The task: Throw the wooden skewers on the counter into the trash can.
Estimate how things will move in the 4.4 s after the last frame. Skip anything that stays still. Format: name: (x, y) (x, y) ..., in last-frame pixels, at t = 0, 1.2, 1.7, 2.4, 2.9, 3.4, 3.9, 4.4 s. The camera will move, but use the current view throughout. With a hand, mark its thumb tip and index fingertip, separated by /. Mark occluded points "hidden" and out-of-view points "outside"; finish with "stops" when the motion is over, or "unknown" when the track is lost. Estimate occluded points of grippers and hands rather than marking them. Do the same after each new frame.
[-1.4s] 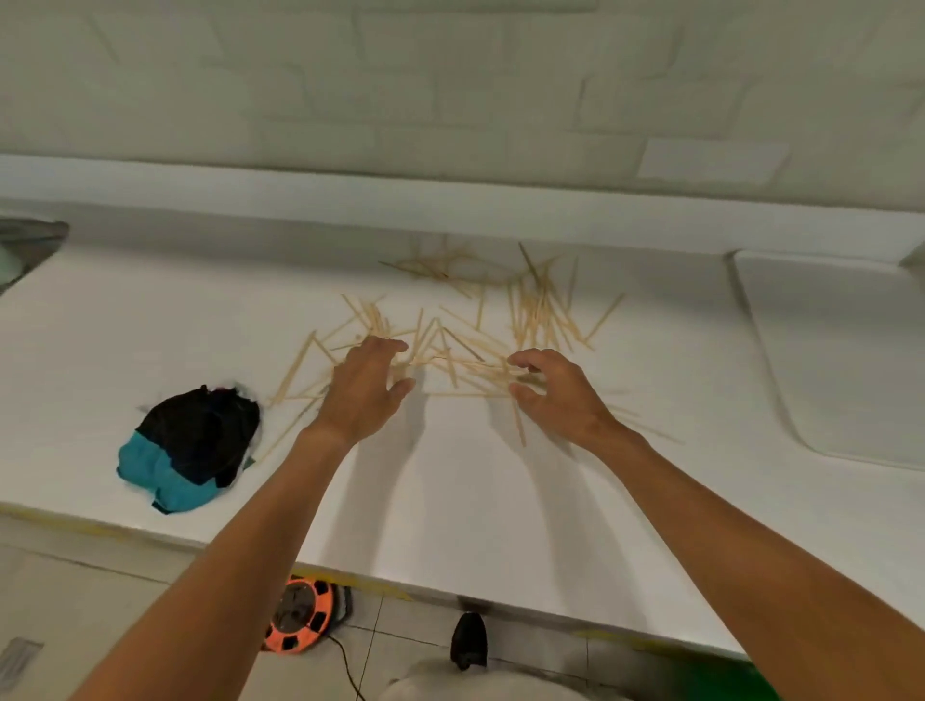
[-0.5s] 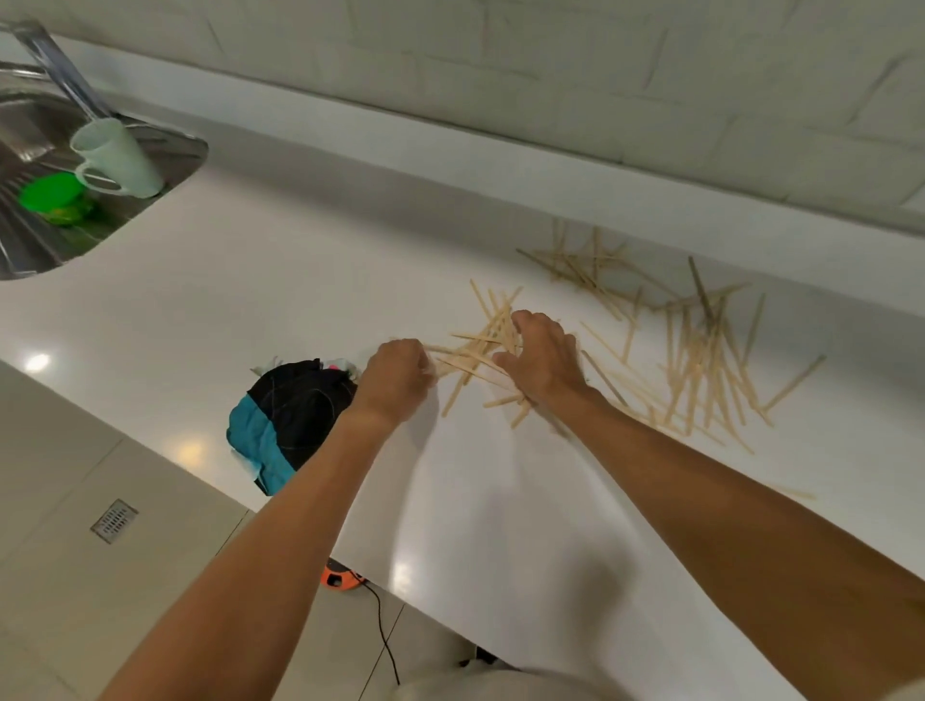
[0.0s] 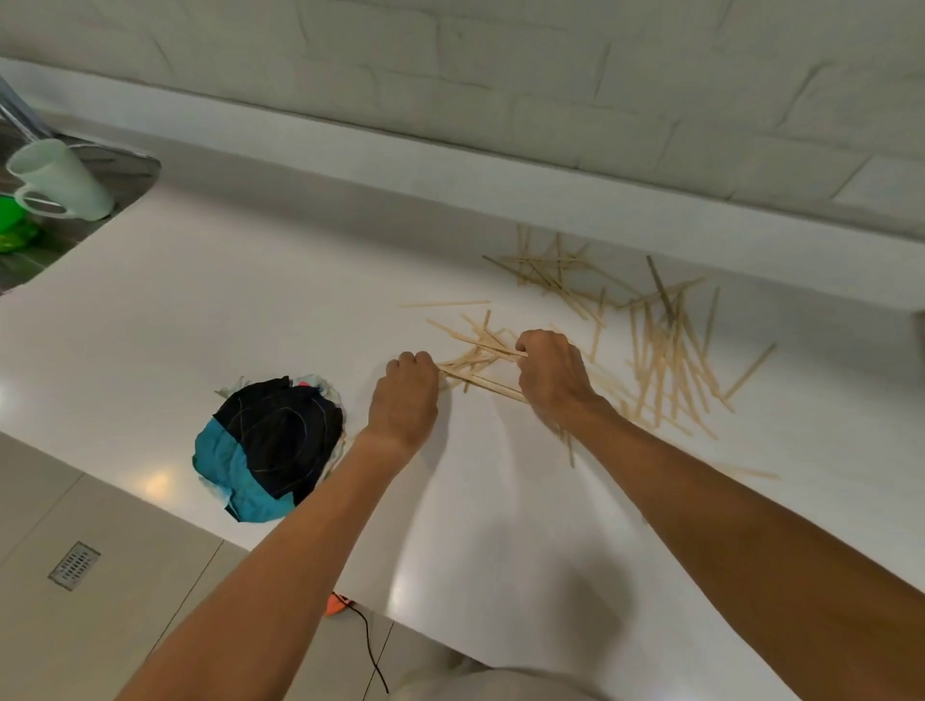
bunch of wooden skewers: (454, 373) (550, 311) (861, 523) outside hidden hidden hidden hidden
bunch of wooden skewers: (502, 348) (663, 355) outside outside hidden hidden hidden hidden
left hand: (404, 387)/(420, 369) (504, 338)/(524, 334) (787, 497)/(768, 540) outside outside outside (533, 425)/(530, 377) (479, 374)/(474, 361)
right hand: (534, 363)/(523, 361) (664, 381)/(651, 388) outside/(915, 588) outside outside outside (662, 468)/(671, 433) (627, 415)/(621, 411)

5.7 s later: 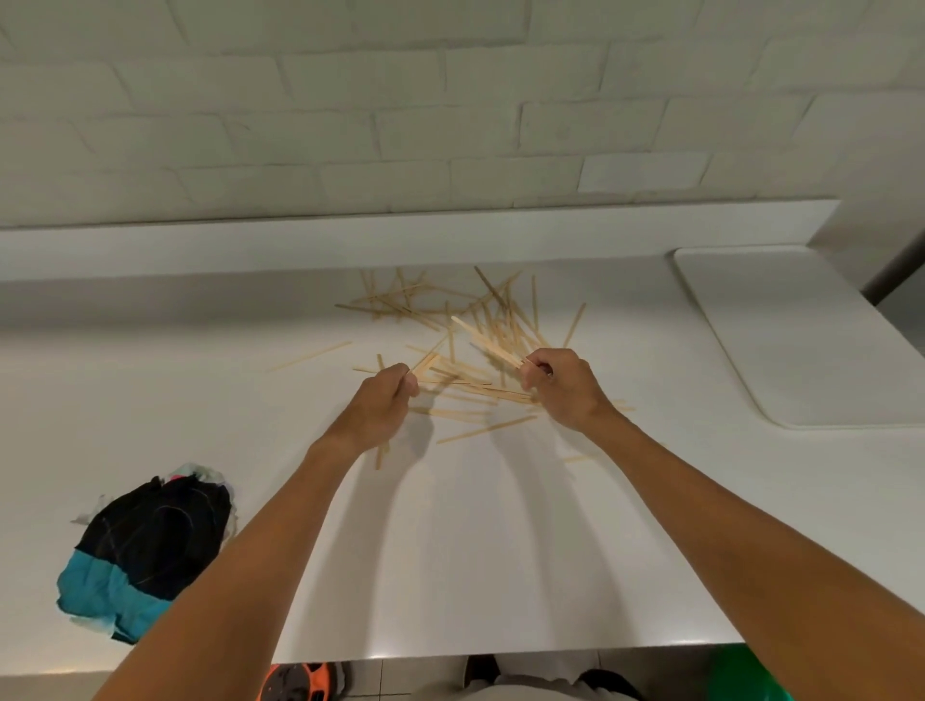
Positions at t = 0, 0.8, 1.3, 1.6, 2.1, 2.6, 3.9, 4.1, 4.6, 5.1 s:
bunch of wooden skewers: (422, 366) (465, 351) (505, 359) (622, 405) outside hidden hidden hidden hidden hidden
bunch of wooden skewers: (499, 348) (556, 378) (594, 384) (741, 433) outside hidden hidden hidden hidden hidden
bunch of wooden skewers: (390, 299) (390, 299) (390, 299) (390, 299) (390, 299) (390, 299) (390, 299) (390, 299) (406, 306) (428, 332)
bunch of wooden skewers: (506, 321) (506, 321) (506, 321) (506, 321) (506, 321) (506, 321) (506, 321) (506, 321) (499, 321) (494, 336)
left hand: (406, 374)/(413, 396) (468, 362)/(480, 372) (500, 373)/(502, 393) (626, 411)/(618, 436) outside outside (474, 386)/(475, 354) (434, 364)/(434, 334) (395, 320)/(406, 298) (413, 336)/(418, 329)
right hand: (530, 370)/(524, 390) (582, 400)/(573, 412) (616, 408)/(604, 418) (751, 465)/(741, 476) outside outside (549, 379)/(557, 357) (516, 357)/(534, 335) (489, 341)/(505, 339) (510, 348)/(511, 353)

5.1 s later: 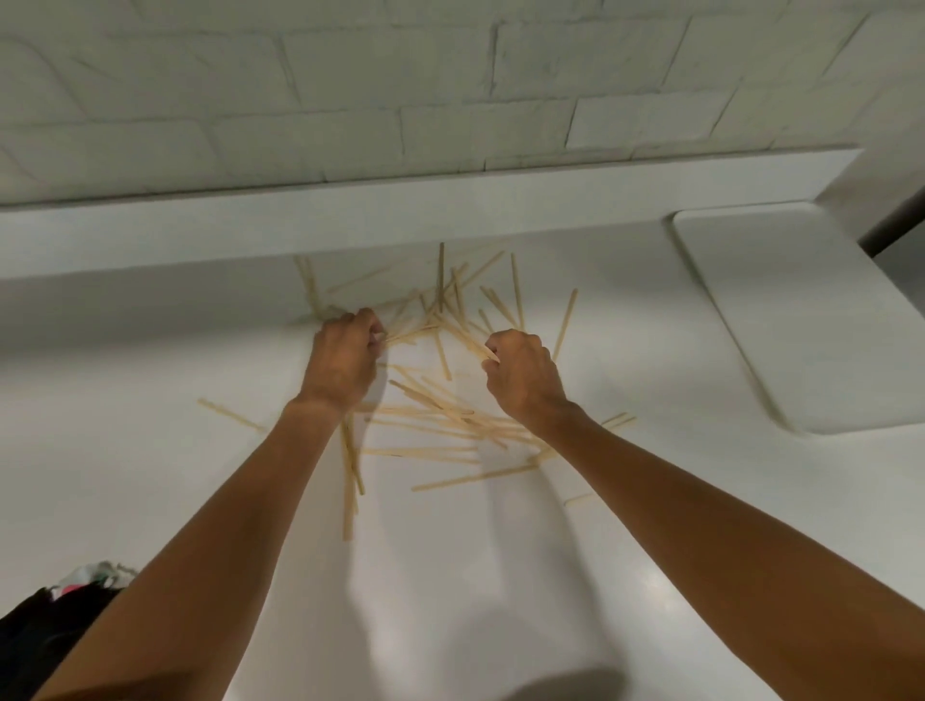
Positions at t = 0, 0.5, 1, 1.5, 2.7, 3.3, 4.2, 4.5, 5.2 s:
bunch of wooden skewers: (390, 335) (420, 363) (422, 334) (418, 343) (459, 323) (455, 299) (564, 362) (778, 448) outside
bunch of wooden skewers: (474, 343) (504, 354) (508, 340) (506, 348) (556, 346) (503, 347) (640, 367) (842, 459) outside
left hand: (373, 348)/(378, 339) (378, 385)/(384, 359) (407, 360)/(410, 371) (408, 351)/(405, 341) (453, 345)/(463, 358) (459, 314)/(477, 328) (538, 375)/(545, 406) (737, 452)/(730, 482) outside
right hand: (495, 360)/(499, 371) (540, 376)/(547, 387) (551, 376)/(551, 397) (542, 372)/(531, 386) (596, 383)/(581, 392) (533, 375)/(523, 384) (672, 401)/(654, 408) (884, 504)/(862, 503) outside

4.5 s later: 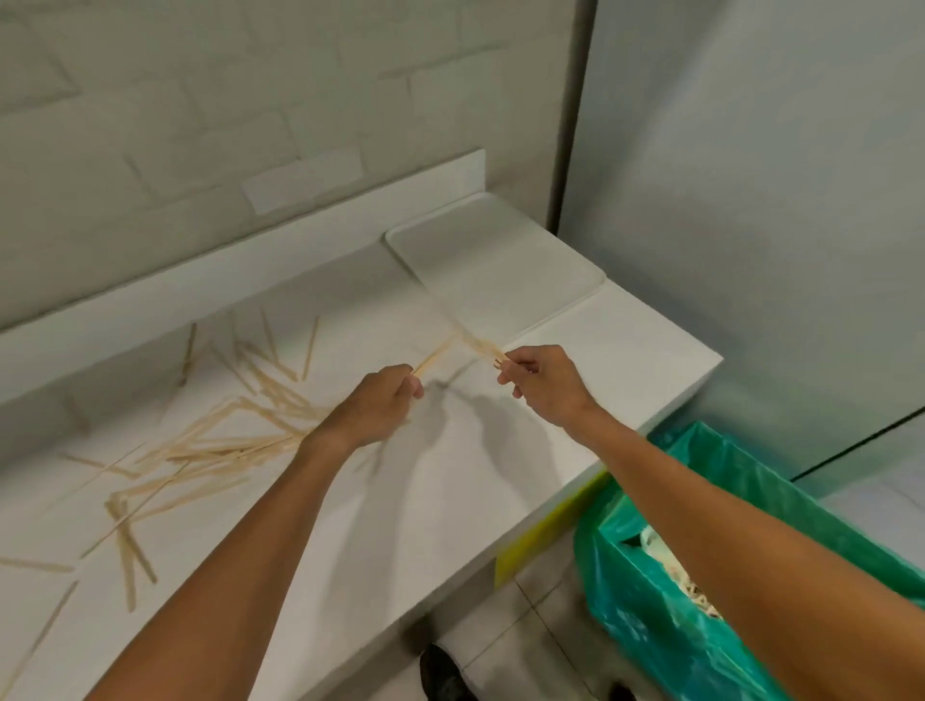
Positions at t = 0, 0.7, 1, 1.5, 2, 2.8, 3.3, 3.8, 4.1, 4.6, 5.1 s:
bunch of wooden skewers: (431, 360) (777, 510) hidden hidden hidden hidden hidden hidden hidden hidden hidden
bunch of wooden skewers: (486, 350) (885, 518) hidden hidden hidden hidden hidden hidden hidden hidden hidden
bunch of wooden skewers: hidden hidden hidden hidden hidden hidden (73, 592) (131, 515) (157, 494) (166, 502) (148, 504)
bunch of wooden skewers: hidden hidden hidden hidden (295, 431) (295, 431) (278, 456) (281, 452) (277, 455) (277, 457) (268, 444)
left hand: (408, 375)/(419, 398) (757, 509)/(745, 517) (805, 534)/(797, 493) (691, 471)/(688, 435) (392, 490)/(377, 449) (132, 577)/(86, 557) (37, 641)/(62, 628) (167, 518)/(134, 536) (128, 528)/(143, 525) (147, 550)/(154, 534) (114, 556)/(126, 526)
right hand: (505, 366)/(497, 371) (919, 544)/(903, 557) outside/(920, 532) (744, 461)/(731, 427) (458, 448)/(443, 420) (274, 460)/(266, 431) (264, 462)/(249, 459) (258, 446)/(250, 435) (266, 442)/(264, 450) (270, 449)/(269, 445) (283, 430)/(276, 436)

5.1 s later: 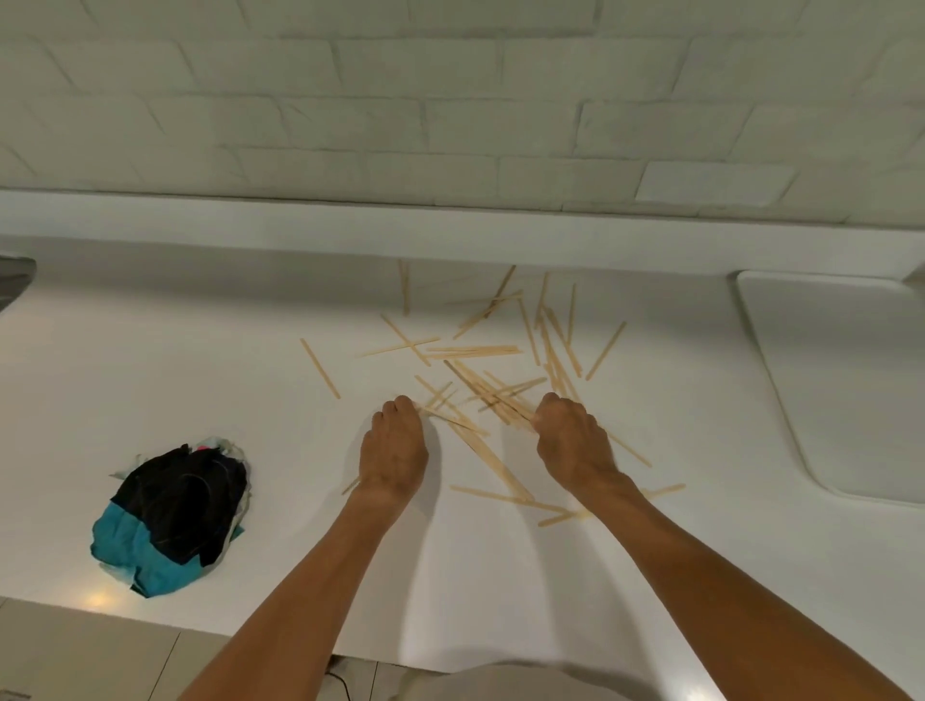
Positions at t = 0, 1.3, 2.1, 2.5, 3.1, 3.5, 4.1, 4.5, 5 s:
bunch of wooden skewers: (429, 406) (435, 346) (523, 439) (553, 419) outside outside hidden hidden hidden
bunch of wooden skewers: (503, 400) (560, 383) (563, 403) (630, 429) outside outside hidden hidden hidden
left hand: (394, 430)/(407, 411) (450, 373)/(462, 375) (517, 443)/(492, 465) (539, 428)/(538, 453) outside outside outside (836, 666)/(840, 612) (499, 498)/(512, 454)
right hand: (556, 421)/(545, 420) (573, 423)/(568, 430) (562, 422)/(557, 429) (658, 460)/(654, 468) outside outside outside outside (608, 528)/(604, 495)

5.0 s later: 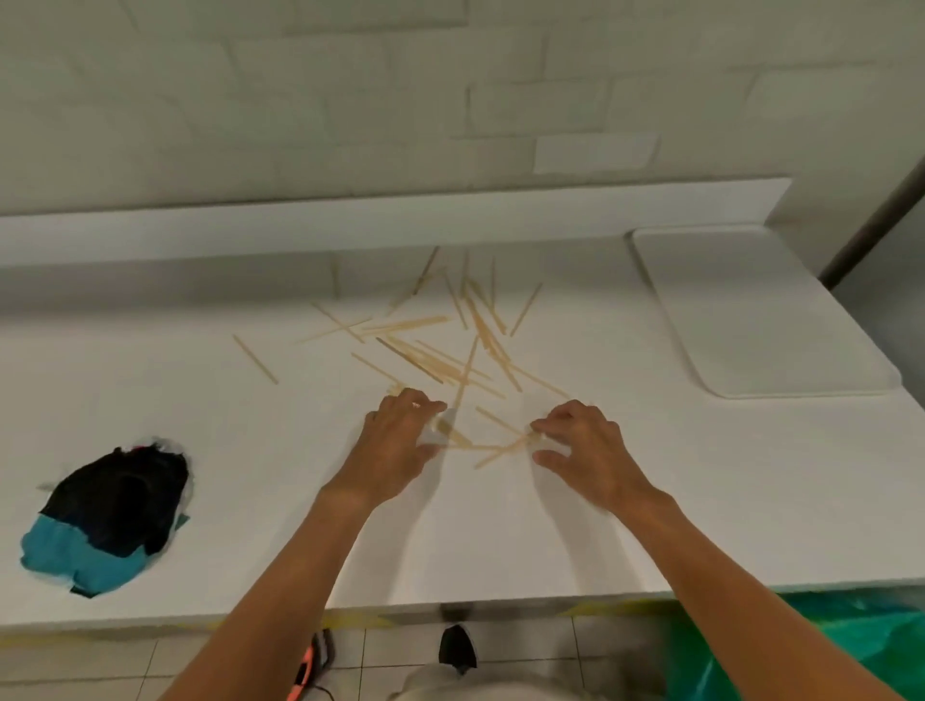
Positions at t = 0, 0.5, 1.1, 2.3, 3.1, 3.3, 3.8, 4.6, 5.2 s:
bunch of wooden skewers: (445, 428) (434, 413) (447, 407) (429, 340) (467, 341) (440, 335) (462, 344) (919, 551) hidden
bunch of wooden skewers: (515, 439) (498, 422) (497, 424) (489, 342) (503, 361) (498, 361) (528, 373) outside hidden
left hand: (436, 444)/(444, 403) (421, 413)/(424, 413) (425, 420)/(431, 415) (412, 351)/(416, 367) (444, 369)/(445, 360) (420, 371)/(419, 360) (454, 362)/(466, 375) (866, 543)/(861, 577) outside
right hand: (536, 453)/(531, 427) (511, 414)/(505, 415) (523, 420)/(528, 430) (500, 345)/(511, 350) (534, 370)/(532, 362) (529, 378)/(527, 371) (538, 382)/(531, 398) outside outside

